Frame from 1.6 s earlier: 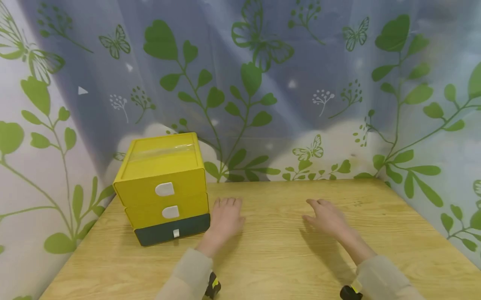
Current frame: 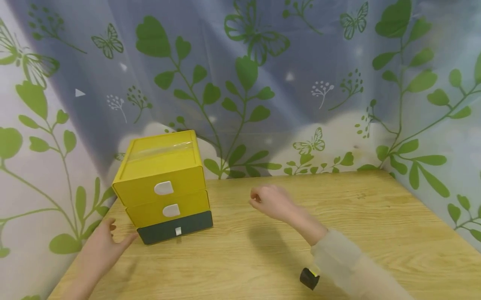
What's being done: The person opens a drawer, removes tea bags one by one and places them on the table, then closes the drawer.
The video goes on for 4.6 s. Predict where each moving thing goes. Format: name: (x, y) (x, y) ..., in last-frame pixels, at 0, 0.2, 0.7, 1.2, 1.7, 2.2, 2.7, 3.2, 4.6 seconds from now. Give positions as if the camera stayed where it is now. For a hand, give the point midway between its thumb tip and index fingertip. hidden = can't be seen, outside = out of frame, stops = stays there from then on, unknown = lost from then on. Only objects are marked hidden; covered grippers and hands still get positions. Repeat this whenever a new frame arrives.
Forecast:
yellow and green drawer cabinet: (163, 171) (163, 171) (163, 171) (162, 171) (162, 171) (166, 170) (182, 170) (196, 169) (233, 168)
yellow drawer with white handle: (162, 187) (162, 187) (162, 187) (161, 188) (161, 187) (166, 188) (182, 187) (196, 185) (234, 183)
left hand: (134, 224) (133, 219) (146, 217) (145, 217) (145, 220) (148, 220) (163, 217) (175, 215) (206, 209)
right hand: (250, 197) (236, 196) (214, 200) (210, 202) (210, 201) (214, 201) (228, 201) (240, 202) (271, 203)

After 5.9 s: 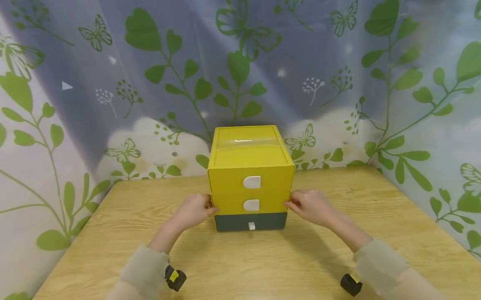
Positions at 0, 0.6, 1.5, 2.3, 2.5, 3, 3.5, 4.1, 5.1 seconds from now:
yellow drawer with white handle: (251, 181) (252, 181) (255, 184) (257, 197) (258, 201) (257, 212) (258, 219) (258, 226) (262, 241)
right hand: (287, 204) (275, 189) (258, 182) (261, 197) (262, 203) (262, 214) (263, 223) (264, 233) (265, 265)

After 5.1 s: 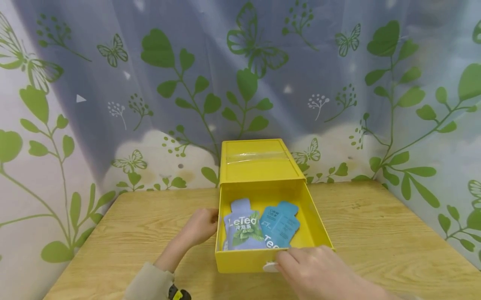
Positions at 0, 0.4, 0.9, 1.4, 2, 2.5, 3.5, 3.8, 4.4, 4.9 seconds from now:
lavender LeTea tea bag: (243, 227) (243, 227) (243, 227) (243, 227) (242, 226) (242, 226) (247, 218) (259, 213) (291, 181) (346, 174)
right hand: (277, 278) (283, 251) (273, 189) (250, 192) (245, 203) (246, 204) (251, 190) (262, 188) (301, 153) (344, 145)

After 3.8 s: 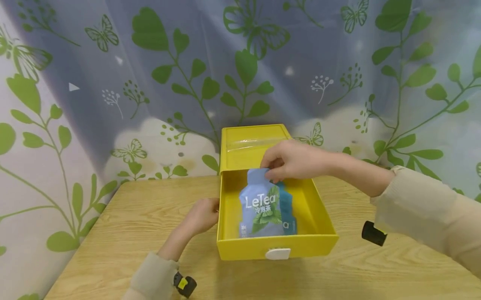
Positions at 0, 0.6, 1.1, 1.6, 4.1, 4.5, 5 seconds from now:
lavender LeTea tea bag: (261, 208) (296, 171) (354, 161) (335, 185) hidden hidden hidden
right hand: (264, 177) (305, 140) (349, 131) (334, 163) unknown

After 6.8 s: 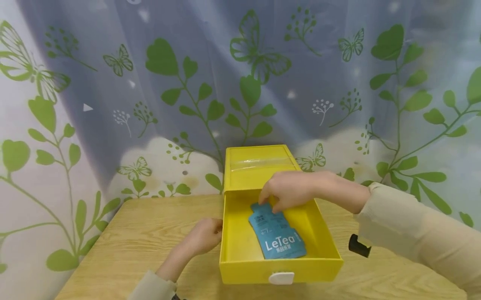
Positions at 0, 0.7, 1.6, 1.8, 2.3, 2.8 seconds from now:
teal LeTea tea bag: (277, 233) (276, 235) (277, 238) (276, 236) (268, 232) (297, 201)
right hand: (265, 206) (261, 213) (268, 219) (269, 217) (268, 205) (303, 168)

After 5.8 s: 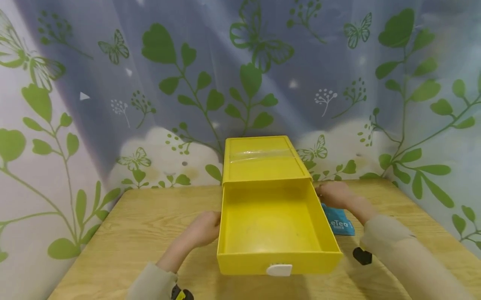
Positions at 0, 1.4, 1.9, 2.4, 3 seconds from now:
yellow drawer with white handle: (278, 258) (278, 258) (278, 258) (278, 255) (277, 233)

